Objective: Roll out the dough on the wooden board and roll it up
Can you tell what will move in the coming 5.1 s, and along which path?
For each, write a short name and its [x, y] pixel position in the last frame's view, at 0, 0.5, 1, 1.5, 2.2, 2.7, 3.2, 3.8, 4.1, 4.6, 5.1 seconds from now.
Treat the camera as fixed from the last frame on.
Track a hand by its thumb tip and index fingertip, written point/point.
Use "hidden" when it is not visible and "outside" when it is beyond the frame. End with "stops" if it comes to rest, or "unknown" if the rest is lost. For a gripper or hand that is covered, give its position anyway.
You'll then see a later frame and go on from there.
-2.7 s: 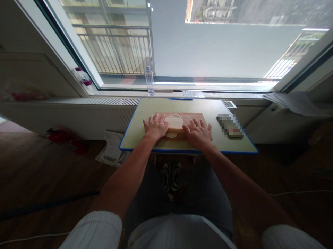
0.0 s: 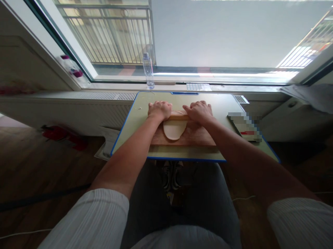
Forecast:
wooden rolling pin: [178, 118] [178, 114] [178, 112] [178, 113] [178, 115] [178, 121] [178, 127] [177, 121] [178, 117] [177, 114] [178, 112]
left hand: [170, 104]/[169, 108] [169, 96]/[166, 101] [169, 91]/[166, 93] [169, 90]/[166, 95] [171, 100]/[167, 101] [169, 110]/[167, 110] [169, 121]/[165, 115] [170, 110]/[168, 111] [172, 104]/[169, 105] [171, 95]/[167, 99] [171, 93]/[166, 95]
right hand: [184, 105]/[189, 110] [184, 101]/[190, 105] [182, 98]/[190, 102] [182, 97]/[190, 101] [182, 102]/[189, 104] [185, 115]/[187, 114] [187, 125]/[194, 116] [184, 114]/[188, 114] [181, 107]/[187, 105] [182, 99]/[189, 99] [182, 96]/[189, 99]

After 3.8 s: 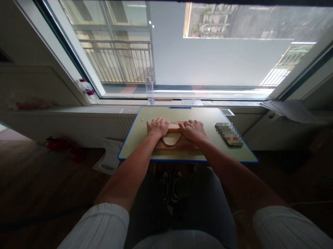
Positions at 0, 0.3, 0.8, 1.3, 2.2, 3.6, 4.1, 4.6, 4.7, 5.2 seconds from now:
wooden rolling pin: [174, 130] [175, 127] [174, 124] [175, 123] [174, 125] [173, 131] [172, 133] [173, 140] stops
left hand: [168, 121]/[166, 122] [170, 116]/[167, 117] [168, 109]/[165, 112] [169, 107]/[165, 109] [170, 113]/[166, 114] [166, 122]/[165, 123] [164, 128]/[163, 124] [162, 139]/[162, 131] [162, 143]/[162, 133] [162, 138]/[161, 132]
right hand: [179, 124]/[183, 124] [177, 119]/[182, 117] [177, 112]/[184, 112] [178, 110]/[184, 112] [177, 116]/[183, 116] [177, 127]/[181, 123] [178, 131]/[184, 125] [179, 145]/[185, 134] [179, 150]/[184, 137] [178, 145]/[185, 135]

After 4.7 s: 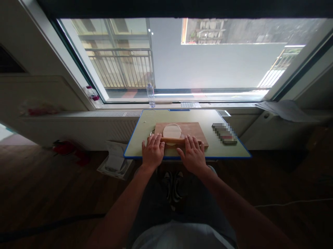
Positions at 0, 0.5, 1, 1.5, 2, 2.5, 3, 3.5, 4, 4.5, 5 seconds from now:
wooden rolling pin: [173, 141] [173, 140] [172, 139] [171, 135] [170, 130] [174, 135] [174, 140] [174, 138] [174, 133] [175, 137] [176, 135]
flat pale dough: [172, 134] [172, 133] [172, 133] [171, 134] [170, 136] [173, 141] stops
left hand: [163, 142]/[163, 134] [163, 138]/[162, 133] [162, 136]/[163, 134] [162, 128]/[162, 124] [163, 121]/[164, 124] [165, 126]/[164, 129] [167, 132]/[167, 129] [167, 128]/[167, 127] [168, 119]/[166, 122] [167, 127]/[166, 129] [168, 126]/[167, 128]
right hand: [179, 148]/[183, 137] [178, 144]/[184, 135] [178, 141]/[184, 134] [178, 133]/[182, 127] [176, 124]/[178, 123] [178, 129]/[183, 129] [180, 135]/[183, 131] [179, 131]/[184, 127] [179, 123]/[185, 121] [180, 134]/[184, 128] [180, 131]/[182, 128]

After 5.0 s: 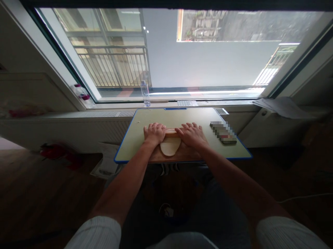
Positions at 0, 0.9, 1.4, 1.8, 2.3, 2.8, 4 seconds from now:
wooden rolling pin: [172, 135] [173, 129] [172, 129] [173, 131] [174, 132] [173, 135] [173, 146]
left hand: [164, 126]/[163, 128] [164, 118]/[163, 119] [165, 119]/[163, 120] [166, 121]/[165, 122] [166, 123]/[165, 125] [166, 127]/[164, 129] [163, 142]/[162, 140]
right hand: [177, 131]/[178, 127] [177, 117]/[182, 119] [176, 119]/[182, 120] [175, 121]/[182, 118] [178, 124]/[181, 122] [179, 130]/[180, 129] [181, 144]/[185, 141]

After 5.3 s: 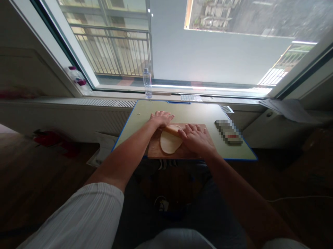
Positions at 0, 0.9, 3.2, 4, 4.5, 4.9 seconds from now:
wooden rolling pin: [175, 132] [171, 137] [171, 142] [176, 152] [176, 150] [176, 146]
left hand: [175, 116]/[171, 113] [164, 125]/[164, 123] [162, 130]/[161, 126] [166, 144]/[165, 135] [169, 138]/[170, 129] [171, 133]/[171, 126]
right hand: [180, 131]/[183, 127] [175, 141]/[182, 130] [177, 131]/[180, 123] [187, 145]/[192, 136] [188, 147]/[193, 139] [187, 141]/[189, 137]

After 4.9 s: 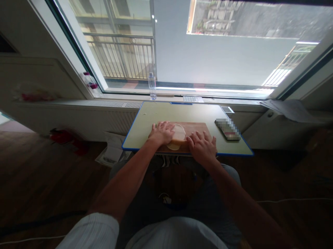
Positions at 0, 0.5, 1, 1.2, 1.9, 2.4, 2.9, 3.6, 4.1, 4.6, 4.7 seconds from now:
wooden rolling pin: [178, 142] [180, 137] [180, 139] [178, 141] [177, 137] [179, 132] [179, 132] [176, 138] [177, 133] [177, 128] [177, 127]
left hand: [174, 130]/[174, 125] [175, 119]/[174, 121] [175, 121]/[173, 121] [169, 125]/[168, 123] [173, 122]/[171, 120] [175, 117]/[173, 116] [175, 118]/[173, 118] [168, 128]/[168, 126] [171, 121]/[169, 122] [170, 114]/[169, 116] [170, 113]/[168, 115]
right hand: [189, 137]/[191, 134] [191, 131]/[192, 128] [190, 134]/[189, 131] [188, 141]/[188, 136] [182, 131]/[186, 126] [185, 124]/[187, 121] [187, 124]/[189, 124] [184, 136]/[187, 129] [185, 127]/[188, 123] [183, 119]/[186, 118] [183, 117]/[186, 117]

